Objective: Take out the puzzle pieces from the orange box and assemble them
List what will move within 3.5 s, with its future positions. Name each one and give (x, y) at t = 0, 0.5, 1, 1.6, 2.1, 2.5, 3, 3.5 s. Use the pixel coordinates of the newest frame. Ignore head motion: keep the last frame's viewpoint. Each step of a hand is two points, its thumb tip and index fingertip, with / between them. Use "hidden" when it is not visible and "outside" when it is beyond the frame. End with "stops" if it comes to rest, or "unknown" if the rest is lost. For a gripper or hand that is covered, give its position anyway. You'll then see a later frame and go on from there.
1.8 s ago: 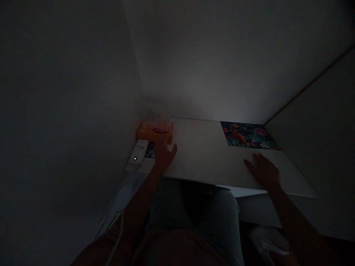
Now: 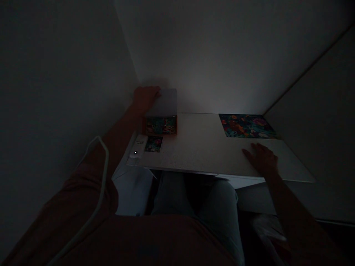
orange puzzle box with hinged lid: (160, 121) (175, 128) (195, 135) (203, 142) (203, 142) (203, 136) (202, 135) (202, 119)
left hand: (160, 95)/(158, 91) (173, 94)/(173, 90) (174, 107)/(172, 108) (172, 141)/(155, 136) (196, 159)/(189, 158) (189, 138)/(192, 145) (191, 136)/(194, 138) (193, 135)/(190, 132)

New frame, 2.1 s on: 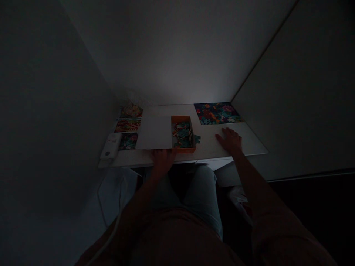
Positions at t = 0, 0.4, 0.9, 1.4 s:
orange puzzle box with hinged lid: (180, 134) (179, 128) (177, 127) (175, 110)
left hand: (174, 151)/(168, 152) (165, 132)/(170, 138) (167, 130)/(170, 131) (169, 128)/(165, 125)

